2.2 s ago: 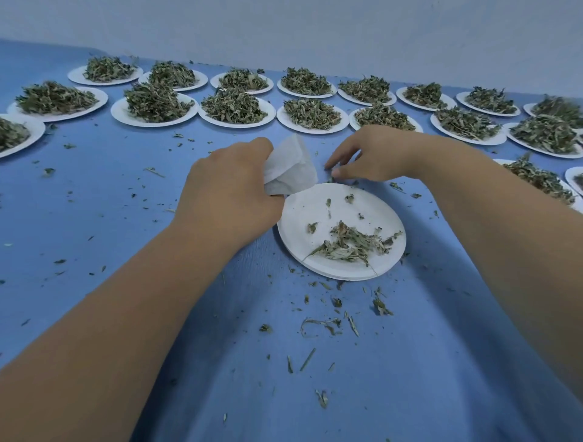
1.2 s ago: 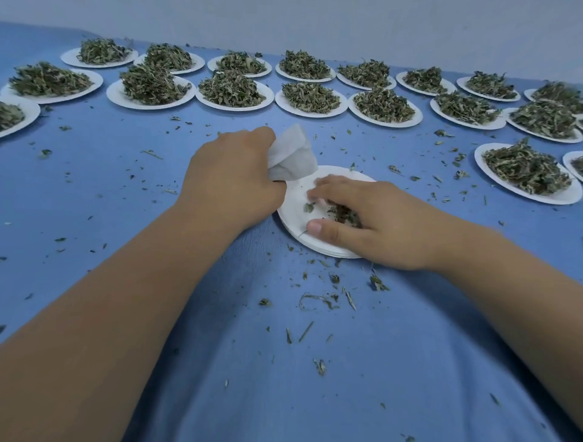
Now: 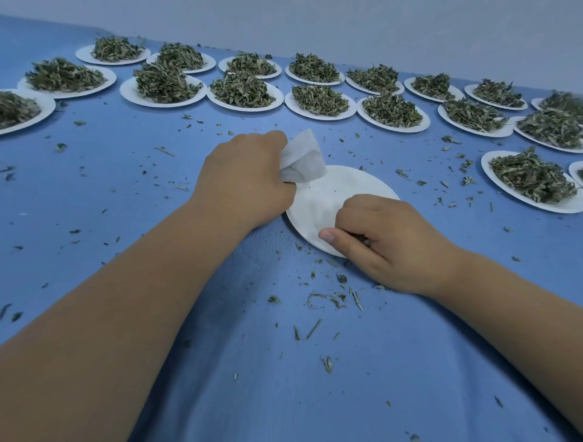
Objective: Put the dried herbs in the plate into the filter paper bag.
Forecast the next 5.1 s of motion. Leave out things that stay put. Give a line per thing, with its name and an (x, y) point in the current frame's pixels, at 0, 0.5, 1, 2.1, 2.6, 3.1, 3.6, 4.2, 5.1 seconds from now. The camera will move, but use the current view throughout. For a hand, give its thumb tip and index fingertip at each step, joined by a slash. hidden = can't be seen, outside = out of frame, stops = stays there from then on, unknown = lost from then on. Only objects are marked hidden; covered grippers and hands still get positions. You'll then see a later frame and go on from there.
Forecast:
white filter paper bag: (301, 159) (309, 152) (300, 136) (300, 140) (304, 146) (336, 180) (329, 169) (321, 171) (311, 164)
small pile of dried herbs: (363, 240) (389, 158) (324, 108) hidden hidden hidden hidden hidden hidden
left hand: (281, 174)/(269, 166) (291, 168)/(280, 156) (296, 155)/(271, 156) (304, 161)/(277, 156) (312, 162)/(298, 154) (322, 186)/(340, 159) (306, 173)/(323, 150) (300, 176)/(319, 150) (303, 172)/(319, 155)
right hand: (325, 224)/(357, 241) (387, 72)/(400, 115) (342, 35)/(326, 67) (342, 118)/(316, 137) (333, 116)/(321, 161) (381, 249)/(382, 243) (368, 274)/(367, 283) (341, 288)/(329, 286) (340, 158)/(320, 158)

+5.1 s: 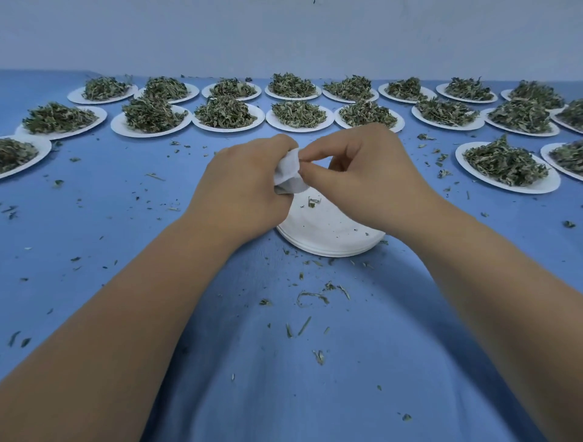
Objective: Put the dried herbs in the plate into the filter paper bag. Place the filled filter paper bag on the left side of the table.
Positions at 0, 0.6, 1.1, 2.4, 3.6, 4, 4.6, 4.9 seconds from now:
white filter paper bag: (289, 173) (258, 153) (223, 153) (194, 139) outside outside outside outside
paper plate of dried herbs: (15, 155) (15, 155) (15, 155) (15, 155) (15, 155) (15, 155) outside outside
left hand: (282, 182)/(296, 164) (271, 153)/(266, 150) (214, 96)/(229, 92) (147, 43)/(164, 67) unknown
right hand: (313, 165)/(294, 166) (282, 161)/(256, 166) (208, 176)/(215, 139) (177, 156)/(189, 124) outside outside outside (18, 132)/(38, 134)

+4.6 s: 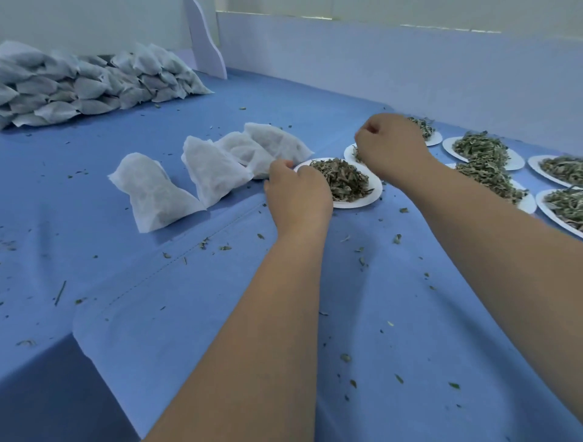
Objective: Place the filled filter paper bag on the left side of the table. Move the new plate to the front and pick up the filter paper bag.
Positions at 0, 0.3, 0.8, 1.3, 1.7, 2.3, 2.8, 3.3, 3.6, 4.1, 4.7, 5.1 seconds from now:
paper plate of dried herbs: (338, 182) (339, 183) (366, 187) outside outside outside outside outside stops
left hand: (295, 175)/(291, 160) (308, 177)/(300, 163) (312, 185)/(300, 181) (490, 216)/(483, 209) outside outside outside unknown
right hand: (368, 134)/(365, 145) (375, 168)/(378, 171) (428, 190)/(423, 178) outside outside outside outside unknown

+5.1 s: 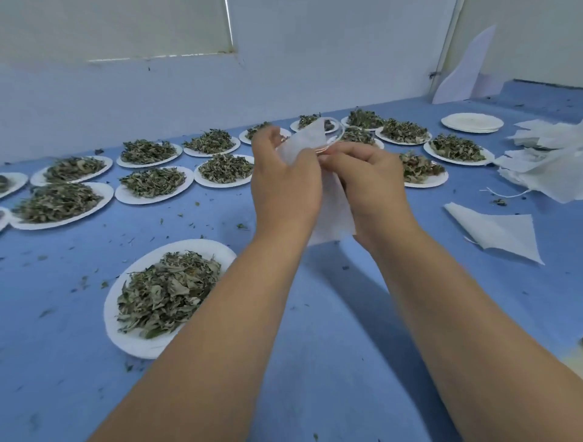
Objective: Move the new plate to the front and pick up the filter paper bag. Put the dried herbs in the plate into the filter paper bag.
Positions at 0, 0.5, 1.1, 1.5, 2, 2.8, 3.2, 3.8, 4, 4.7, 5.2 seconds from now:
white filter paper bag: (319, 178) (58, 207) outside outside outside (43, 273) (58, 290) (84, 289) (87, 288) (79, 291) (68, 300)
clump of dried herbs: hidden hidden hidden hidden hidden hidden (158, 265) (149, 255) (143, 267) (104, 273) (132, 256)
left hand: (305, 152)/(282, 125) (58, 157)/(50, 153) (24, 230)/(23, 238) (69, 251)/(52, 252) (77, 273)/(57, 258) (72, 283)/(88, 237) (71, 296)/(90, 252) (94, 296)/(105, 254) (101, 296)/(109, 256) (113, 285)/(109, 266) (122, 294)/(127, 252)
right hand: (318, 164)/(317, 159) (148, 172)/(125, 171) (77, 255)/(30, 223) (87, 256)/(71, 255) (67, 283)/(47, 281) (131, 305)/(102, 271) (147, 280)/(127, 257) (154, 252)/(136, 250) (149, 263)/(120, 260) (111, 281)/(103, 276) (136, 262)/(131, 258)

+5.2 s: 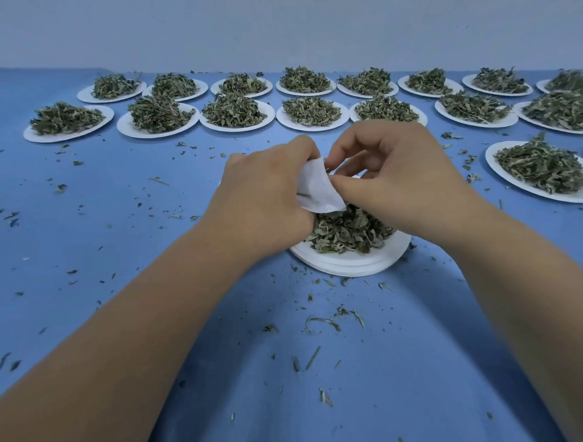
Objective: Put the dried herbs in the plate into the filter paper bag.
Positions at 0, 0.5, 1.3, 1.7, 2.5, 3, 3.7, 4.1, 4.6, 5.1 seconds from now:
white filter paper bag: (316, 188) (302, 177) (304, 181) (300, 179) (280, 179) (286, 184) (246, 168) (299, 185) (321, 196) (335, 190)
clump of dried herbs: (330, 170) (315, 168) (312, 170) (311, 175) hidden hidden hidden hidden hidden hidden
clump of dried herbs: hidden hidden hidden hidden hidden (340, 196) (340, 183) (327, 173) (337, 179) (344, 174)
left hand: (309, 203)/(319, 167) (295, 190)/(299, 163) (304, 192)/(303, 167) (310, 185)/(308, 165) (277, 187)/(280, 159) (278, 191)/(287, 159) (225, 178)/(225, 126) (277, 198)/(290, 132) (301, 203)/(324, 141) (323, 189)/(357, 122)
right hand: (330, 177)/(330, 172) (343, 182)/(326, 156) (320, 180)/(312, 171) (352, 185)/(304, 167) (331, 213)/(322, 181) (341, 192)/(333, 178) (350, 178)/(344, 173) (339, 169)/(328, 161) (326, 189)/(330, 175) (344, 183)/(329, 185)

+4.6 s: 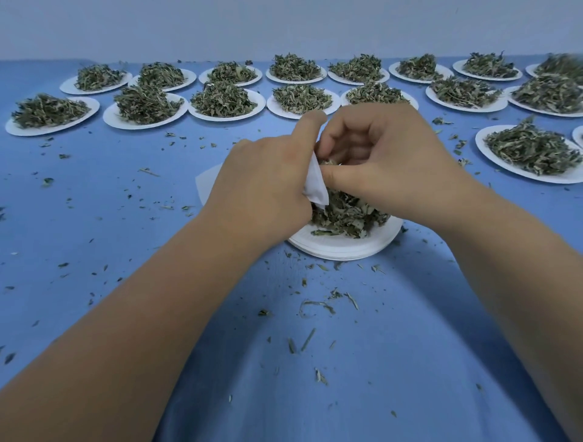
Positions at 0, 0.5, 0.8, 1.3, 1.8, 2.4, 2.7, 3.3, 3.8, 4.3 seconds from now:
white filter paper bag: (313, 182) (327, 175) (326, 179) (316, 173) (291, 164) (289, 159) (293, 162) (289, 158) (296, 159) (290, 154)
clump of dried herbs: (328, 164) (335, 158) (339, 154) (339, 148) (335, 150) (318, 153) (314, 153) (307, 153) (314, 159) (307, 157)
left hand: (293, 190)/(315, 126) (315, 175)/(347, 106) (314, 181)/(339, 113) (311, 179)/(347, 81) (299, 184)/(300, 147) (282, 177)/(285, 152) (286, 181)/(288, 158) (288, 173)/(288, 146) (297, 172)/(296, 149) (295, 169)/(284, 152)
right hand: (318, 175)/(321, 160) (335, 168)/(320, 170) (331, 160)/(341, 147) (312, 155)/(330, 142) (304, 157)/(328, 143) (319, 165)/(320, 146) (322, 163)/(300, 150) (333, 138)/(342, 113) (321, 147)/(333, 133) (319, 142)/(303, 147)

